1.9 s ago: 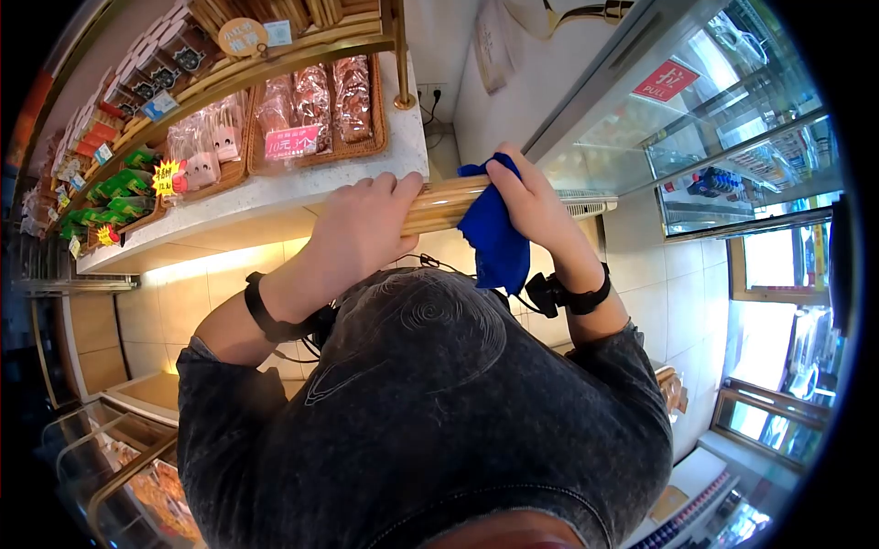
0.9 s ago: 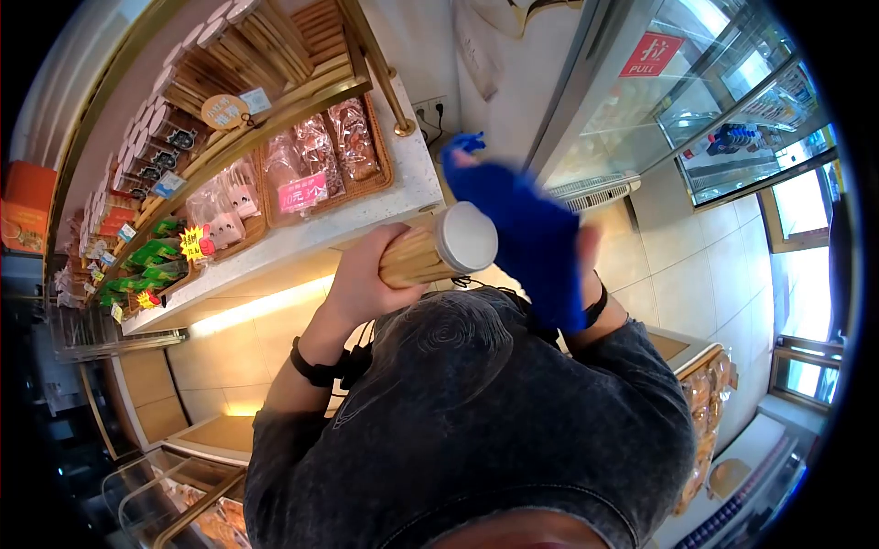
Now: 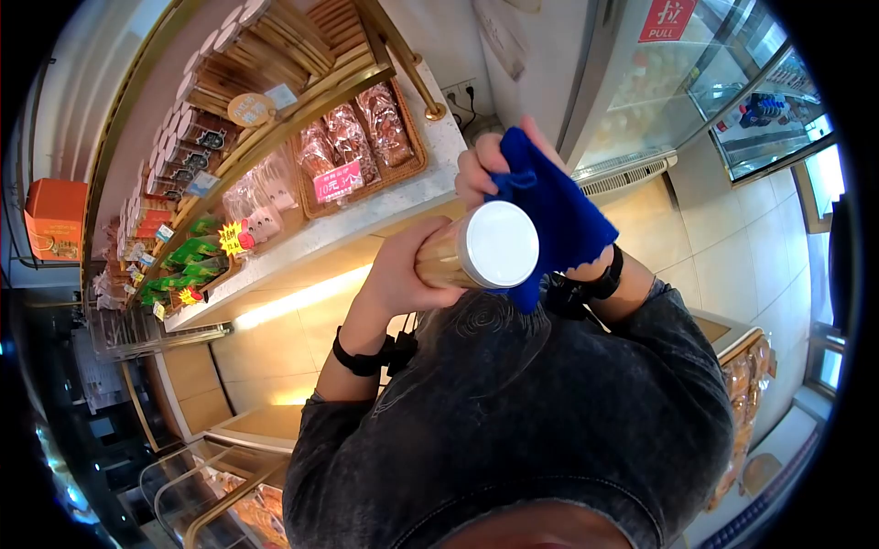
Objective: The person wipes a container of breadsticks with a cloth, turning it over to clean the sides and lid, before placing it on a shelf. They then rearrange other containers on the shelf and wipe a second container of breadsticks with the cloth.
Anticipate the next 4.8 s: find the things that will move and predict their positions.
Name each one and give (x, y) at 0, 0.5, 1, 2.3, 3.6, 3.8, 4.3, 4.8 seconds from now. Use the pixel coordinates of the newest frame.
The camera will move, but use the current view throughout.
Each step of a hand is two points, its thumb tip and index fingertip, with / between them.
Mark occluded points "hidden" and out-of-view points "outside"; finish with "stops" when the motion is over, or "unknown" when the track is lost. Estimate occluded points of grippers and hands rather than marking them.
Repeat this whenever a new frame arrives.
blue cleaning cloth: (552, 213) (490, 262) (513, 179) (530, 169) (305, 206) (330, 182) (288, 164) (284, 194)
clear breadstick container with white lid: (470, 251) (436, 265) (463, 235) (383, 223) (304, 256) (300, 237) (287, 231) (309, 241)
left hand: (464, 288)/(450, 219) (462, 290)/(465, 221) (444, 265)/(436, 207) (388, 275)/(415, 213) (281, 280)/(330, 252) (298, 288)/(304, 226) (286, 268)/(260, 220) (305, 268)/(280, 219)
right hand: (527, 109)/(509, 170) (481, 288)/(449, 234) (495, 113)/(458, 144) (615, 158)/(547, 115) (294, 186)/(287, 163) (304, 149)/(301, 130) (269, 126)/(246, 138) (250, 192)/(251, 180)

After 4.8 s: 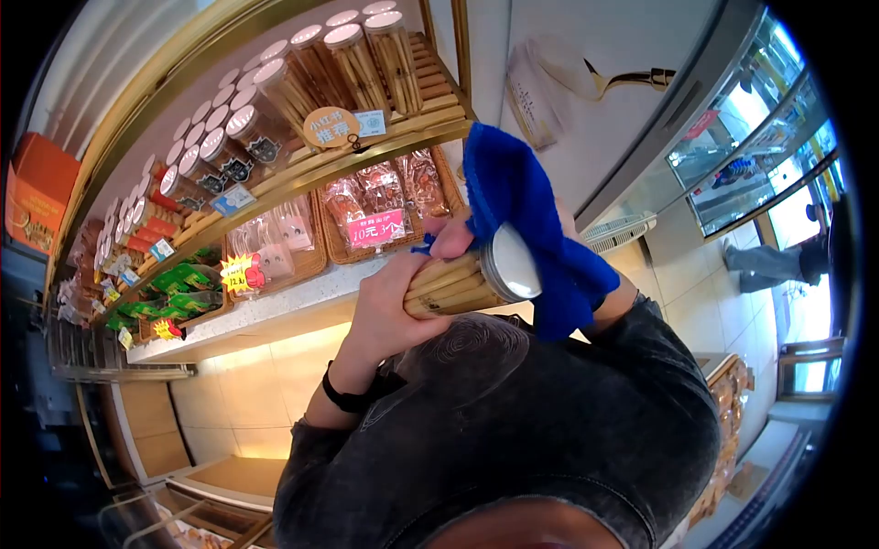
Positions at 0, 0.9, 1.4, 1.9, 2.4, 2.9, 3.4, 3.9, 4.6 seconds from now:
blue cleaning cloth: (533, 226) (515, 261) (476, 307) (460, 256) (503, 201) (517, 333) (431, 294) (367, 298) (318, 303)
clear breadstick container with white lid: (467, 280) (417, 293) (394, 322) (410, 307) (459, 309) (473, 342) (408, 330) (360, 329) (356, 299)
left hand: (451, 309)/(433, 253) (434, 325)/(420, 275) (422, 337)/(424, 293) (414, 346)/(401, 289) (451, 361)/(435, 294) (473, 377)/(472, 313) (424, 360)/(390, 317) (375, 365)/(371, 310) (348, 340)/(344, 284)
right hand: (503, 214)/(446, 201) (478, 239)/(442, 212) (446, 280)/(444, 247) (425, 232)/(394, 213) (463, 195)/(458, 168) (532, 348)/(500, 309) (406, 251)/(399, 251) (349, 267)/(340, 262) (280, 268)/(288, 273)

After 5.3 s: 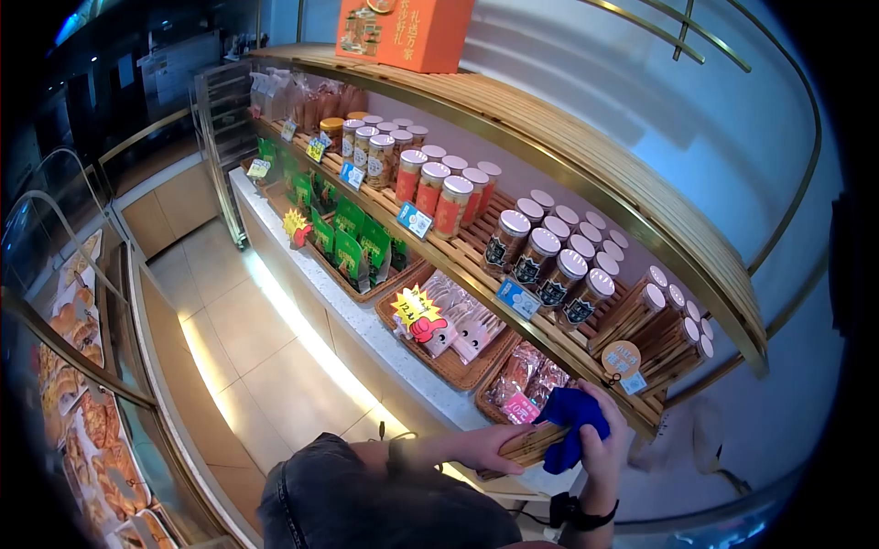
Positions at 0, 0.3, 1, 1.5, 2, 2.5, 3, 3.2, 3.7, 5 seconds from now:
blue cleaning cloth: (571, 423) (568, 417) (621, 445) (637, 484) (660, 495) (661, 513) (637, 513) (640, 517) (632, 517) (603, 470)
clear breadstick container with white lid: (533, 443) (529, 443) (557, 463) (564, 489) (587, 508) (590, 526) (621, 508) (625, 518) (623, 519) (704, 417)
left hand: (519, 472)/(541, 428) (525, 464)/(540, 425) (542, 486)/(565, 445) (559, 508)/(581, 474) (574, 532)/(591, 500) (597, 544)/(596, 524) (618, 539)/(615, 513) (624, 510)/(627, 472) (642, 500)/(652, 478) (697, 427)/(727, 396)
right hand: (581, 424)/(585, 389) (581, 411)/(582, 394) (639, 403)/(614, 412) (647, 484)/(634, 457) (678, 469)/(659, 470) (677, 495)/(656, 493) (647, 514)/(626, 484) (653, 508)/(627, 498) (647, 492)/(615, 506) (627, 441)/(614, 439)

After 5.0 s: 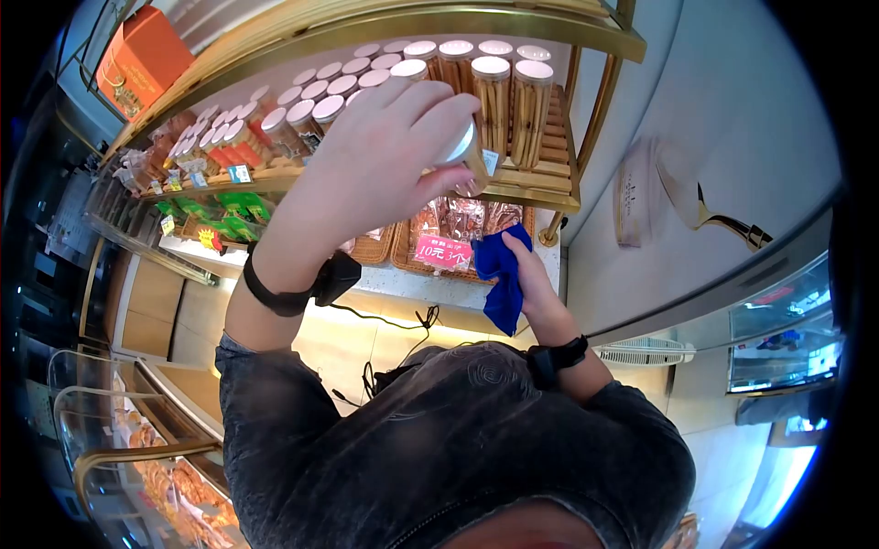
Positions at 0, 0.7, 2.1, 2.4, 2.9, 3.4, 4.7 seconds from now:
blue cleaning cloth: (501, 277) (500, 284) (497, 285) (499, 285) (502, 284) (500, 285) (517, 296)
clear breadstick container with white lid: (463, 155) (438, 101) (451, 107) (455, 108) (456, 110) (455, 99) (455, 99)
clear breadstick container with white lid: (409, 73) hidden hidden hidden hidden (420, 118) (422, 107)
left hand: (465, 176)/(476, 102) (440, 107)/(438, 51) (458, 91)/(454, 57) (462, 91)/(461, 59) (463, 89)/(464, 54) (444, 95)/(431, 55) (451, 100)/(452, 59)
right hand: (508, 231)/(494, 235) (507, 240)/(492, 244) (505, 242)/(491, 248) (508, 242)/(493, 247) (513, 239)/(496, 246) (512, 240)/(494, 248) (546, 250)/(521, 252)

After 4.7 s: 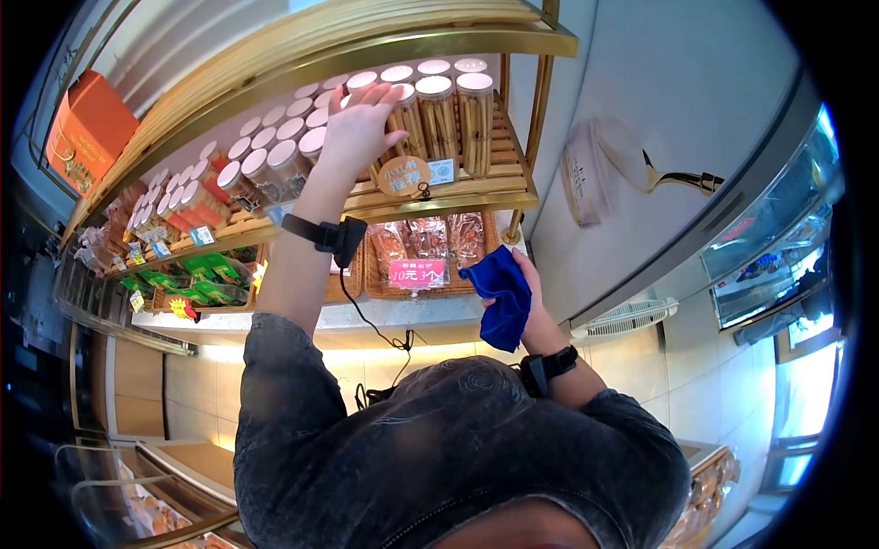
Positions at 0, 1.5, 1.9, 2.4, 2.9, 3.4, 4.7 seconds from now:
blue cleaning cloth: (501, 295) (506, 295) (499, 289) (479, 237) (493, 267) (513, 273) (422, 298)
clear breadstick container with white lid: (374, 137) (365, 131) (319, 168) (414, 275) (515, 333) (527, 343) (367, 310)
left hand: (402, 126)/(398, 86) (377, 121)/(336, 93) (317, 164)/(272, 147) (385, 297)/(335, 253) (544, 339)/(539, 309) (564, 345)/(551, 310) (395, 313)/(364, 275)
right hand: (517, 247)/(495, 254) (520, 245)/(497, 253) (519, 244)/(482, 246) (487, 238)/(462, 234) (499, 259)/(492, 273) (518, 267)/(510, 275) (424, 281)/(420, 288)

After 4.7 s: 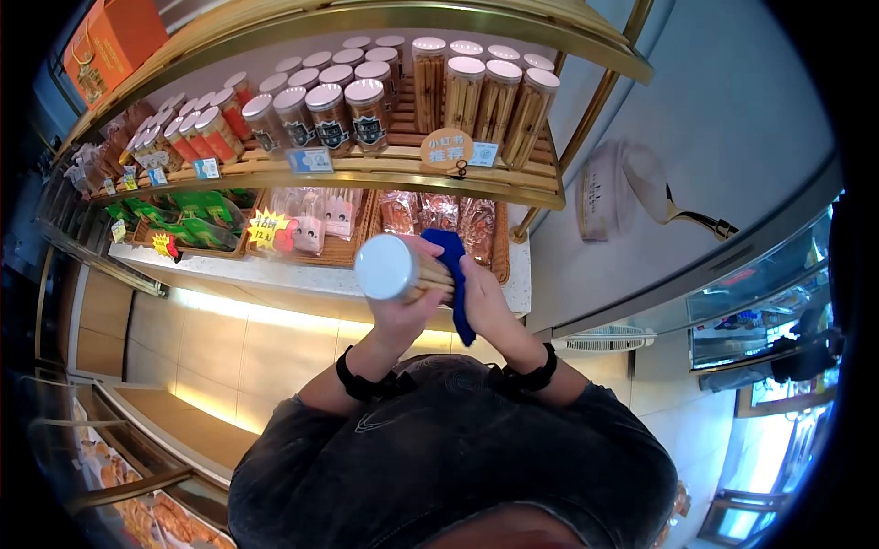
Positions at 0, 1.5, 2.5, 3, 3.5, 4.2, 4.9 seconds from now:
blue cleaning cloth: (452, 274) (343, 316) (371, 289) (364, 284) (386, 209) (311, 266) (293, 233)
clear breadstick container with white lid: (408, 274) (308, 225) (340, 222) (362, 230) (368, 247) (360, 193) (294, 296)
left hand: (439, 283)/(411, 237) (319, 228)/(331, 202) (344, 227)/(352, 208) (332, 219)/(374, 217) (352, 239)/(375, 213) (330, 219)/(366, 232) (288, 230)/(330, 231)
right hand: (460, 258)/(449, 264) (339, 294)/(354, 260) (349, 291)/(376, 263) (343, 264)/(379, 241) (379, 192)/(392, 183) (319, 306)/(303, 274) (300, 276)/(282, 241)

